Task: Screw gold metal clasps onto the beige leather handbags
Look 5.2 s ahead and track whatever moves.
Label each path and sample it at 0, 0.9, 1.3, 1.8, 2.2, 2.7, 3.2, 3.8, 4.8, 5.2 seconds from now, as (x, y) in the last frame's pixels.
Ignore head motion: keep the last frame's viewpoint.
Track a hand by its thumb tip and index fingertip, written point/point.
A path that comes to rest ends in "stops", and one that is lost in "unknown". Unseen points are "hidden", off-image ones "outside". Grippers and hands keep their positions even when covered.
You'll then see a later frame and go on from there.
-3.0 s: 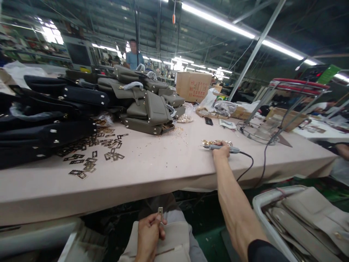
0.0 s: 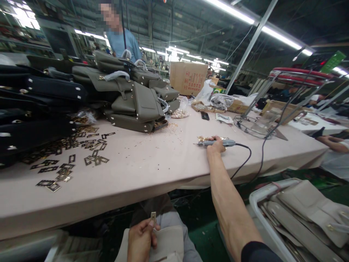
grey corded electric screwdriver: (219, 143) (219, 143) (220, 143) (222, 158) (200, 200) (184, 210) stops
beige leather handbag: (162, 245) (162, 246) (162, 247) outside outside outside outside outside outside outside
gold metal clasp: (153, 217) (153, 218) (154, 218) (154, 227) (150, 239) (147, 241) (146, 242) (148, 238) stops
left hand: (156, 217)/(157, 227) (157, 218)/(157, 228) (158, 217)/(158, 227) (158, 224)/(160, 234) (153, 234)/(158, 246) (149, 240)/(156, 253) (149, 239)/(155, 255) (149, 237)/(155, 253) stops
right hand: (216, 136)/(220, 141) (217, 136)/(220, 142) (219, 136)/(221, 141) (222, 147)/(225, 150) (198, 185)/(202, 189) (181, 196)/(185, 197) stops

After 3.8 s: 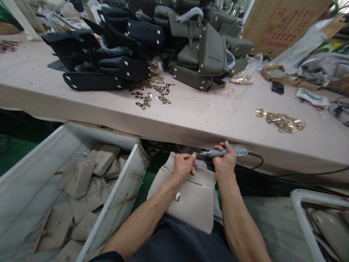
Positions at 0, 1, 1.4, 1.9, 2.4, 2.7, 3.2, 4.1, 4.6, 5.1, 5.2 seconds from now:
grey corded electric screwdriver: (224, 153) (227, 152) (228, 152) (230, 151) (232, 151) (231, 148) (225, 145) (221, 143) (218, 137) (217, 135) (216, 135)
right hand: (225, 142)/(228, 145) (227, 141)/(228, 144) (227, 141)/(229, 144) (229, 140)/(232, 143) (229, 139)/(231, 143) (225, 136)/(227, 139) (208, 136)/(211, 141) (203, 136)/(206, 139) (202, 135)/(206, 137) (200, 138)/(203, 140) (199, 138)/(203, 140)

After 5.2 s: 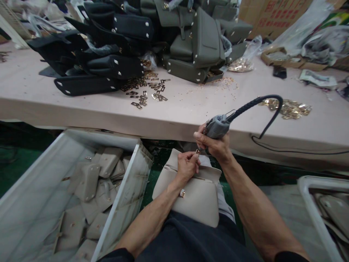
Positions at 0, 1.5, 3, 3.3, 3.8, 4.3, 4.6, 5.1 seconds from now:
grey corded electric screwdriver: (214, 130) hidden (229, 122) (235, 124) (224, 127) (230, 125) (233, 125) (227, 130)
beige leather handbag: (189, 190) (187, 192) (193, 182) (191, 189) (188, 190) (190, 185) (190, 185) (188, 190)
left hand: (200, 154)/(200, 163) (197, 153)/(198, 161) (199, 148)/(200, 154) (198, 150)/(200, 156) (197, 150)/(199, 156) (199, 148)/(200, 155) (199, 148)/(200, 155) (197, 152)/(200, 158)

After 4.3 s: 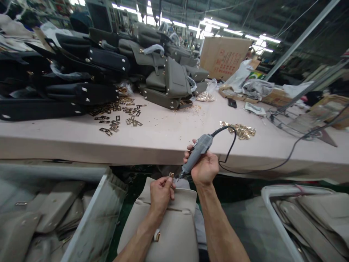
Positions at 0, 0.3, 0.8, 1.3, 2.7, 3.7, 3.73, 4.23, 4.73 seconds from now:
grey corded electric screwdriver: (196, 154) (199, 154) (194, 160) (191, 160) (215, 154) (254, 153) (260, 156) (251, 141) (226, 124)
beige leather handbag: (164, 226) (164, 226) (161, 233) (161, 233) (165, 232) (167, 228) (166, 231) (166, 209) (169, 194)
right hand: (209, 151)/(197, 143) (211, 151)/(198, 143) (205, 155)/(191, 151) (196, 156)/(187, 152) (220, 150)/(210, 144) (249, 147)/(251, 144) (252, 145)/(254, 145) (250, 127)/(252, 132) (225, 115)/(229, 120)

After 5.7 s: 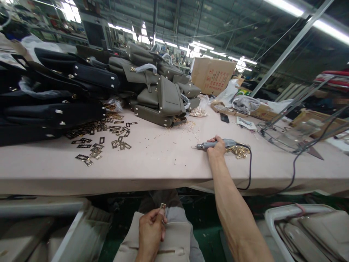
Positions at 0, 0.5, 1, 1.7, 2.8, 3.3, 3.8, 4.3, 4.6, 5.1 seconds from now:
grey corded electric screwdriver: (218, 144) (218, 144) (218, 144) (225, 155) (197, 218) (186, 228) (184, 224) (235, 146) (224, 145) (218, 145)
beige leather handbag: (162, 239) (162, 242) (160, 244) outside outside outside outside outside outside (159, 256)
gold metal clasp: (162, 207) (163, 207) (162, 208) (162, 210) (162, 227) (160, 228) (162, 230) (164, 222) (163, 219) (163, 212)
left hand: (165, 207)/(166, 220) (164, 207)/(166, 221) (164, 208)/(165, 222) (162, 214)/(164, 225) (164, 226)/(167, 239) (163, 230)/(165, 245) (165, 231)/(168, 245) (166, 223)/(168, 233) (165, 220)/(167, 227) (165, 212)/(167, 223)
right hand: (216, 135)/(219, 140) (215, 136)/(218, 140) (215, 136)/(219, 140) (220, 146)/(222, 152) (186, 203)/(190, 201) (161, 225)/(168, 219) (162, 222)/(168, 218) (231, 134)/(234, 139) (222, 135)/(227, 141) (217, 138)/(221, 141)

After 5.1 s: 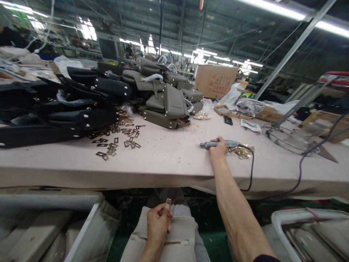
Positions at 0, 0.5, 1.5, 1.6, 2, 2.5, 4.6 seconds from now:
grey corded electric screwdriver: (220, 144) (220, 144) (221, 145) (221, 146) (221, 146) (210, 189) (183, 224)
beige leather handbag: (165, 238) (165, 237) (165, 242) (164, 242) (162, 250) outside outside
gold metal clasp: (168, 202) (168, 202) (168, 203) (168, 203) (167, 204) (166, 209) (167, 225)
left hand: (171, 201)/(172, 213) (170, 201)/(171, 214) (170, 203)/(171, 212) (170, 203)/(171, 213) (171, 203)/(172, 212) (171, 212)/(170, 215) (175, 223)/(177, 224)
right hand: (218, 138)/(222, 141) (217, 137)/(221, 140) (219, 138)/(223, 142) (219, 138)/(223, 142) (220, 139)/(224, 142) (204, 178)/(208, 181) (166, 237)/(172, 227)

